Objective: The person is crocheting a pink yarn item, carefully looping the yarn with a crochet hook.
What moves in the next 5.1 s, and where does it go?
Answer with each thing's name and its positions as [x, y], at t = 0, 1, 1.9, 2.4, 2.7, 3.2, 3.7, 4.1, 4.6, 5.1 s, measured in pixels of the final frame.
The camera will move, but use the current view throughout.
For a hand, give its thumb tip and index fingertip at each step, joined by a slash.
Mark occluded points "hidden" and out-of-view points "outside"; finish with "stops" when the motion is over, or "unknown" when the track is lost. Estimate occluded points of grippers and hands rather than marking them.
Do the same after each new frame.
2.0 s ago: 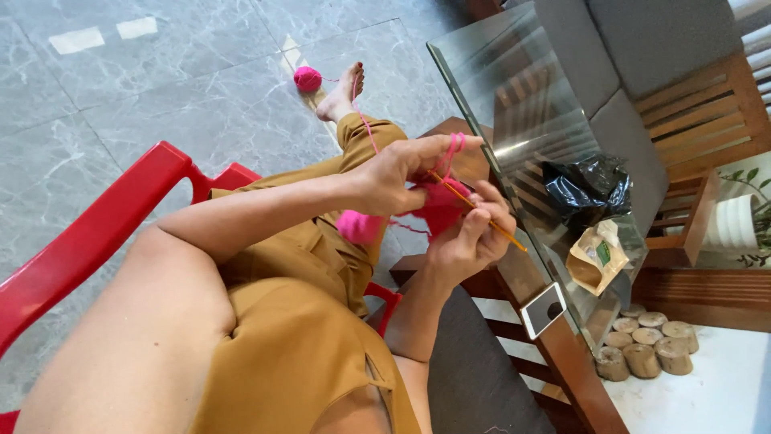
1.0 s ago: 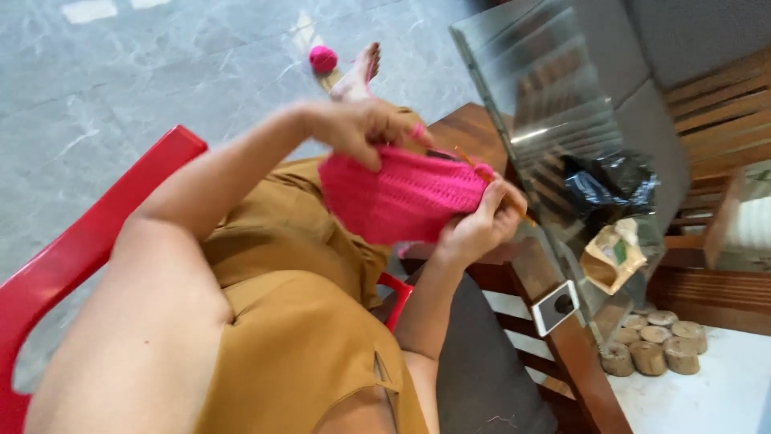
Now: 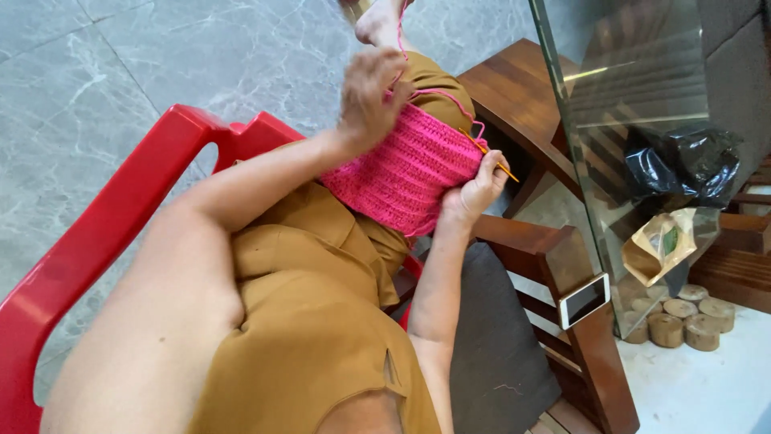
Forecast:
pink crocheted piece: [404, 171] [405, 180] [405, 158] [436, 232] [455, 229] [450, 249] [439, 234] [455, 226] [403, 249] [383, 250]
orange crochet hook: [493, 157] [490, 154] [501, 150] [543, 233] [570, 232] [571, 257] [559, 232] [564, 234] [550, 243] [560, 241]
left hand: [411, 78]/[405, 64] [386, 103]/[382, 71] [378, 390]/[489, 372] [463, 196]/[456, 204] [492, 150]/[490, 171] [493, 193]/[488, 171] [511, 231]/[540, 88] [494, 199]/[568, 174] [514, 263]/[570, 120] [490, 244]/[566, 136]
right hand: [496, 153]/[492, 154] [500, 147]/[494, 154] [508, 147]/[507, 148] [555, 236]/[549, 230] [585, 236]/[589, 227] [595, 259]/[577, 256] [581, 236]/[573, 236] [586, 241]/[580, 236] [567, 258]/[562, 247] [576, 256]/[573, 245]

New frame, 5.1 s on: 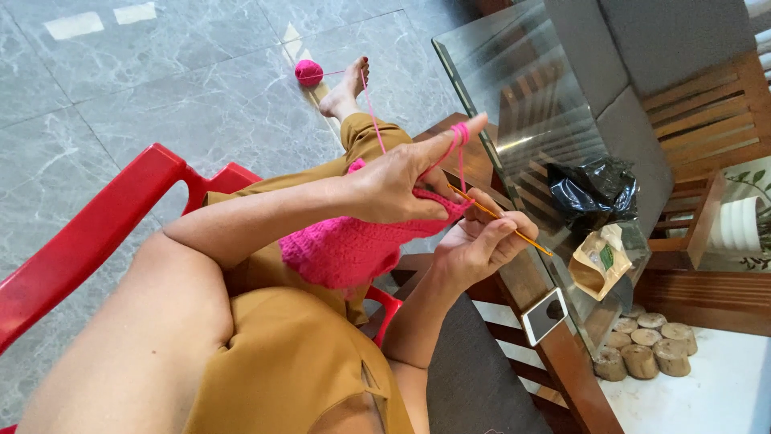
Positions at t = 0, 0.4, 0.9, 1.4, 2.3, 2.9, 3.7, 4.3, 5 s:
pink crocheted piece: [355, 241] [358, 243] [389, 234] [358, 238] [364, 249] [370, 253] [329, 244] [338, 244] [361, 251]
orange crochet hook: [501, 221] [481, 208] [488, 211] [494, 220] [486, 229] [483, 209] [503, 235] [475, 264] [493, 266]
left hand: [443, 217]/[483, 121] [458, 216]/[479, 103] [431, 200]/[473, 175] [454, 219]/[490, 148] [451, 216]/[481, 131] [461, 232]/[506, 161] [415, 229]/[436, 209] [427, 213]/[429, 200] [446, 213]/[489, 182]
right hand: [515, 230]/[512, 223] [494, 210]/[489, 210] [507, 216]/[504, 214] [506, 222]/[500, 221] [503, 246]/[494, 234] [509, 236]/[504, 224] [507, 234]/[500, 228] [470, 253]/[452, 225] [496, 279]/[496, 264]

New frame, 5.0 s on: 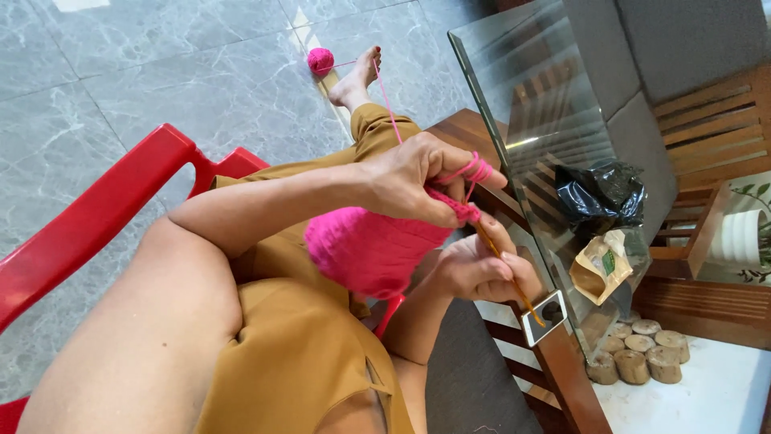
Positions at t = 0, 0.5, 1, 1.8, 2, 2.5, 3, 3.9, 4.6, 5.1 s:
pink crocheted piece: [373, 247] [367, 251] [383, 248] [394, 241] [396, 245] [375, 255] [366, 252] [385, 262] [385, 261] [380, 257]
orange crochet hook: [506, 269] [516, 240] [506, 233] [497, 238] [483, 235] [511, 278] [520, 274] [501, 242] [503, 251] [520, 280]
left hand: [464, 214]/[511, 184] [448, 227]/[486, 225] [458, 214]/[499, 183] [482, 205]/[521, 133] [484, 200]/[520, 126] [465, 235]/[521, 136] [453, 230]/[535, 171] [491, 230]/[533, 156] [468, 229]/[519, 167] [470, 229]/[528, 172]
right hand: [509, 283]/[508, 267] [529, 247]/[517, 238] [516, 235]/[502, 226] [495, 232]/[497, 232] [477, 224]/[488, 223] [516, 290]/[511, 270] [527, 277]/[528, 276] [502, 249]/[508, 242] [519, 268]/[514, 251] [531, 295]/[526, 277]

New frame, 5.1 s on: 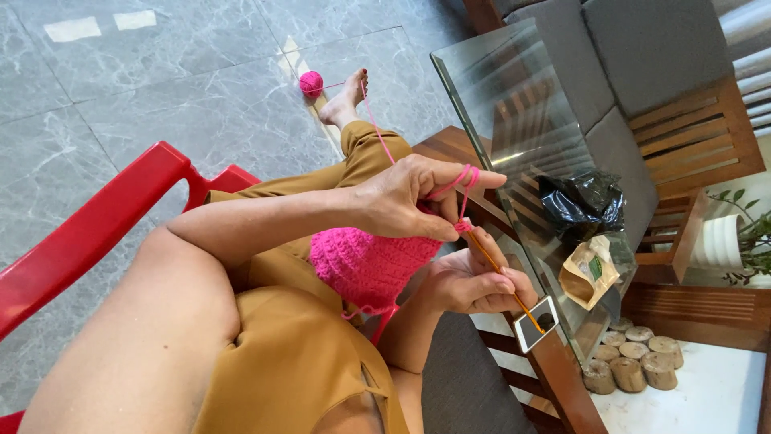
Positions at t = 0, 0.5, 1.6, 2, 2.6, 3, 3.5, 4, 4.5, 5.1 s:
pink crocheted piece: [371, 263] [362, 259] [374, 266] [409, 264] [409, 276] [417, 276] [384, 268] [383, 277] [377, 277] [384, 279]
orange crochet hook: [505, 281] [509, 284] [479, 242] [500, 241] [499, 254] [509, 269] [492, 261] [477, 252] [492, 272] [492, 289]
left hand: [455, 232]/[505, 177] [441, 229]/[502, 206] [464, 241]/[509, 196] [433, 191]/[438, 192] [431, 205]/[467, 127] [426, 195]/[483, 196] [468, 236]/[492, 164] [469, 241]/[497, 167] [467, 237]/[501, 169] [461, 231]/[492, 178]
right hand: [516, 294]/[511, 278] [519, 294]/[513, 285] [487, 244]/[486, 235] [518, 248]/[501, 241] [522, 261]/[505, 253] [530, 279]/[516, 266] [499, 264]/[500, 255] [476, 246]/[485, 248] [496, 288]/[502, 269] [497, 317]/[501, 284]

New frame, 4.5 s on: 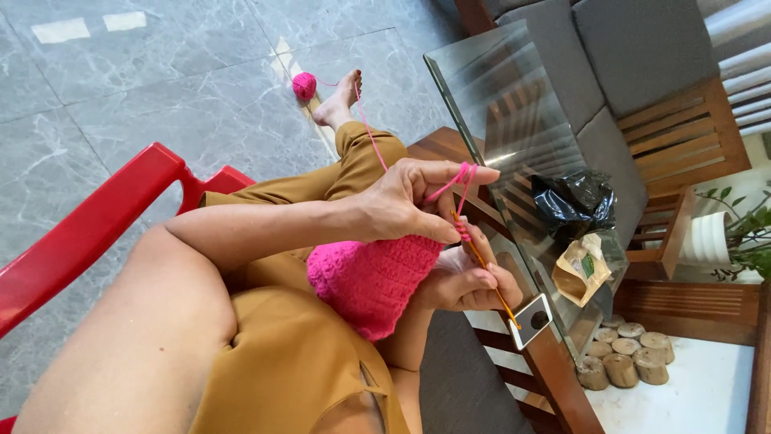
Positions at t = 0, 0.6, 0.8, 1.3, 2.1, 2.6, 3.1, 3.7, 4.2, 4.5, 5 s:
pink crocheted piece: [373, 277] [380, 280] [376, 278] [349, 268] [355, 271] [349, 272] [351, 271] [353, 269] [349, 269] stops
orange crochet hook: [487, 271] [487, 288] [491, 292] [499, 293] [503, 300] [496, 298] [494, 310] [496, 315] [495, 309] [494, 301] [497, 295]
left hand: [461, 237]/[495, 169] [456, 231]/[486, 179] [452, 232]/[485, 183] [427, 249]/[469, 233] [440, 260]/[476, 230] [419, 263]/[466, 245] [424, 265]/[466, 254] [433, 253]/[452, 233] [422, 261]/[446, 237] [417, 266]/[443, 246] [412, 273]/[431, 254]
right hand: [491, 287]/[496, 269] [493, 315]/[496, 283] [501, 317]/[502, 293] [505, 296]/[509, 290] [505, 313]/[505, 299] [499, 314]/[500, 297] [497, 331]/[492, 310] [489, 333]/[497, 311] [490, 327]/[493, 306] [495, 319]/[493, 300] [498, 308]/[490, 291]

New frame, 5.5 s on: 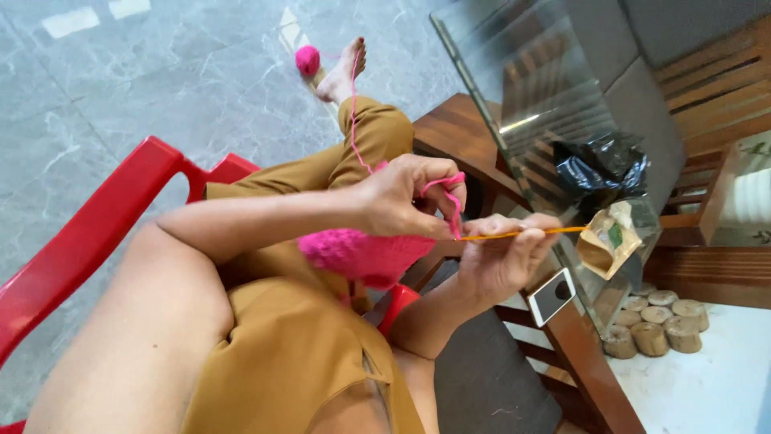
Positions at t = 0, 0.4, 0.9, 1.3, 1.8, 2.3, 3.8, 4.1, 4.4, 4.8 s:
pink crocheted piece: [367, 251] [390, 243] [370, 217] [379, 215] [396, 227] [416, 212] [392, 211] [384, 217] [381, 239] [360, 239]
orange crochet hook: [524, 234] [487, 218] [471, 183] [466, 180] [489, 190] [510, 214] [505, 203] [487, 193] [490, 197] [507, 224]
left hand: [458, 235]/[460, 209] [467, 217]/[477, 177] [456, 197]/[463, 92] [435, 112]/[423, 20] [402, 205]/[418, 184] [413, 170]/[428, 187] [439, 172]/[408, 167] [425, 117]/[411, 147] [442, 245]/[477, 128] [444, 207]/[479, 170]
right hand: [540, 236]/[532, 229] [496, 216]/[495, 219] [487, 182]/[480, 183] [478, 175]/[471, 181] [510, 191]/[500, 194] [525, 223]/[522, 218] [522, 206]/[514, 207] [509, 197]/[500, 195] [507, 202]/[501, 198] [519, 228]/[516, 227]

